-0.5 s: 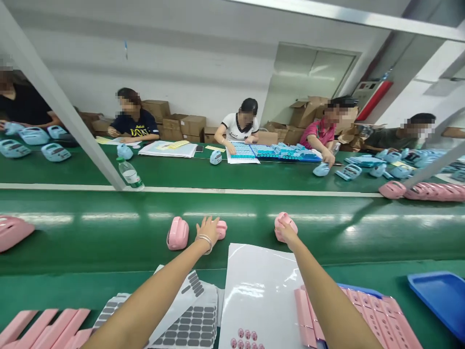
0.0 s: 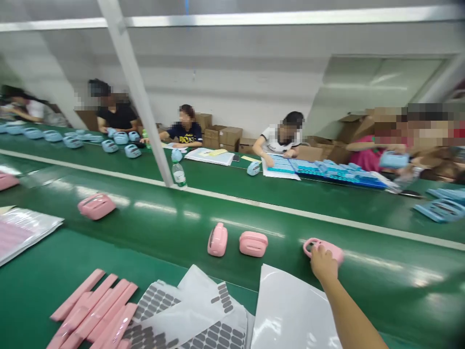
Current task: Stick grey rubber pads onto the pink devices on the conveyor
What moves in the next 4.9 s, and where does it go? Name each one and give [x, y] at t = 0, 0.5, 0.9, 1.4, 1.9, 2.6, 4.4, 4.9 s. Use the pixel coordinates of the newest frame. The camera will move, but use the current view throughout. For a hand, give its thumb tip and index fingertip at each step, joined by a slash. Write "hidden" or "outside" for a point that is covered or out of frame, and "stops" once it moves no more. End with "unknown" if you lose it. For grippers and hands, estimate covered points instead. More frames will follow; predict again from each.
pink plastic device: [323, 252] [315, 253] outside outside outside hidden outside outside
right hand: [314, 254]/[310, 248] [317, 261]/[319, 266] outside [165, 343]/[163, 335] [173, 333]/[175, 333] [176, 341]/[185, 320] outside outside

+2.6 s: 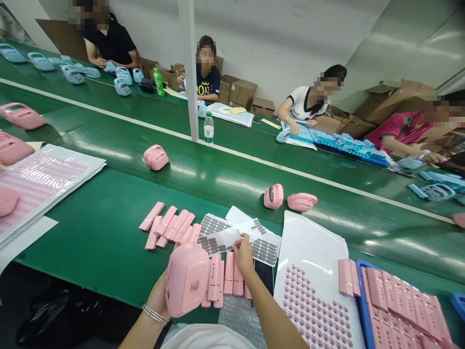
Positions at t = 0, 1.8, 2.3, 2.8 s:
pink plastic device: hidden [230, 290] [230, 288] [217, 269]
grey rubber pad: hidden [242, 279] [248, 272] [226, 256]
grey rubber pad: hidden [258, 235] [261, 235] [227, 312]
right hand: [234, 246]/[237, 236] [243, 274]/[256, 244] [246, 273]/[258, 244] [239, 308]/[239, 315]

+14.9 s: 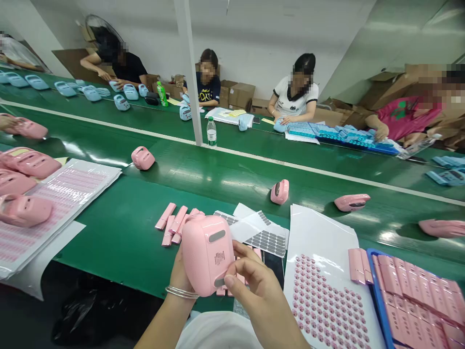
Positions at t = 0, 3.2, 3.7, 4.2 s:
pink plastic device: [208, 254] hidden [267, 179] [270, 178]

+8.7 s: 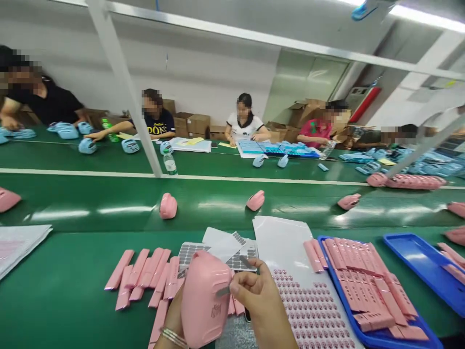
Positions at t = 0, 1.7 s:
pink plastic device: [206, 298] [193, 298]
grey rubber pad: [223, 291] [194, 276]
grey rubber pad: [246, 262] [223, 297]
left hand: [205, 279]/[210, 279] [194, 279]/[195, 294]
right hand: [232, 281]/[250, 261] [226, 288]/[228, 286]

